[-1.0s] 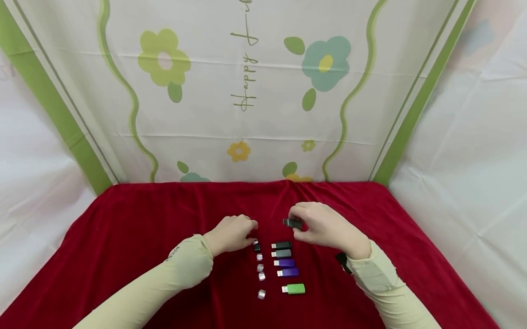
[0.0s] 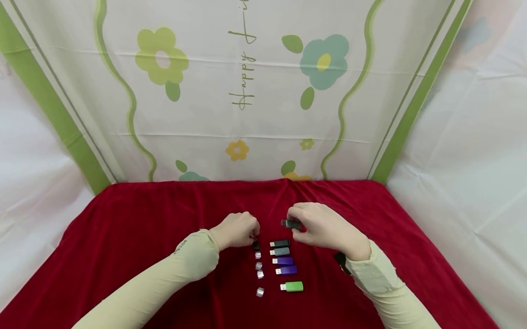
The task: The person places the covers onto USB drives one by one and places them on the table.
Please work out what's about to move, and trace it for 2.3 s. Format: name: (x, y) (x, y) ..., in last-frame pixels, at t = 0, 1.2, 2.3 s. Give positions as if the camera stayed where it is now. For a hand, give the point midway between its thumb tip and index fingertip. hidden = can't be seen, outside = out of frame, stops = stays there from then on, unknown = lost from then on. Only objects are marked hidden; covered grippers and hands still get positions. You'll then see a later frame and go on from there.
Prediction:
clear USB cap: (254, 238) hidden (252, 227)

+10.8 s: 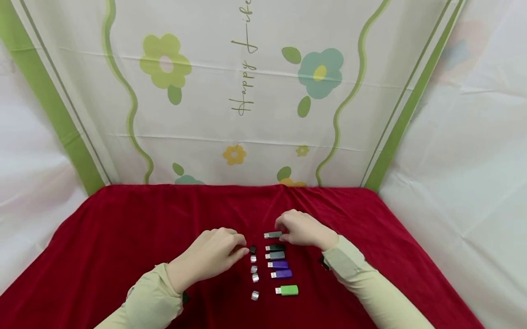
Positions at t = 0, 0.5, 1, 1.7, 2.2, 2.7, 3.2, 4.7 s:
black USB drive: (276, 248) (276, 248) (275, 247) (276, 246) (281, 245) (288, 231) stops
black USB cap: (253, 249) (253, 249) (253, 249) (253, 249) (253, 249) (253, 249) (254, 249) (246, 239)
left hand: (244, 254) (252, 252) (256, 251) (255, 252) (255, 252) (248, 247) (251, 249) (247, 246)
right hand: (279, 238) (280, 246) (281, 248) (281, 249) (288, 250) (295, 238) stops

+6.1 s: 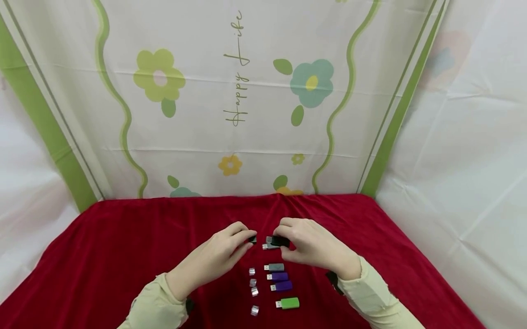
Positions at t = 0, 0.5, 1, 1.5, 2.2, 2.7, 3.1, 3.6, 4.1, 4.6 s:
black USB cap: (252, 239) (255, 242) (257, 245) stops
right hand: (283, 247) (276, 249) (275, 252) (273, 252) (274, 253) (270, 254) (270, 250) stops

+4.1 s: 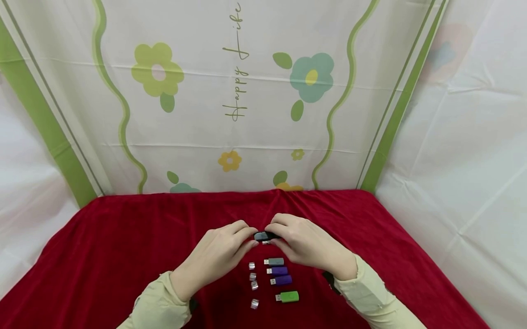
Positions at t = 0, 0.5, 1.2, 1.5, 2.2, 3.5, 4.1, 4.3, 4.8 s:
black USB drive: (270, 236) (270, 237) (268, 239) (268, 239) (269, 242) (274, 238) (276, 246) stops
black USB cap: (259, 237) (259, 238) (259, 239) (259, 239) (259, 243) (264, 240) (268, 248) stops
left hand: (256, 242) (256, 243) (254, 245) (254, 245) (255, 249) (251, 250) (250, 255) (249, 258) (249, 262)
right hand: (270, 241) (270, 243) (269, 243) (269, 244) (269, 249) (275, 244) (280, 253) stops

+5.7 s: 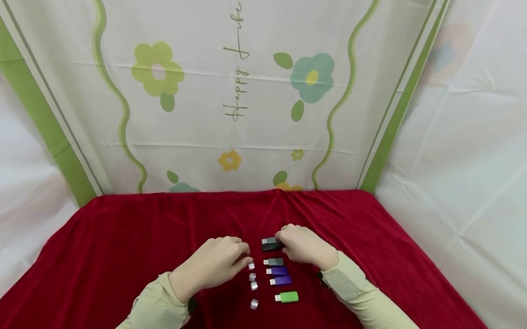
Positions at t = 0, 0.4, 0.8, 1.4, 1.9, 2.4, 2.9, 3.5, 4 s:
gray USB drive: (274, 261) (274, 261) (274, 261) (273, 263) (273, 263) (273, 263) (276, 263) (278, 253) (281, 242)
right hand: (284, 250) (281, 258) (283, 261) (281, 265) (282, 264) (283, 264) (287, 265) (285, 258) (288, 249)

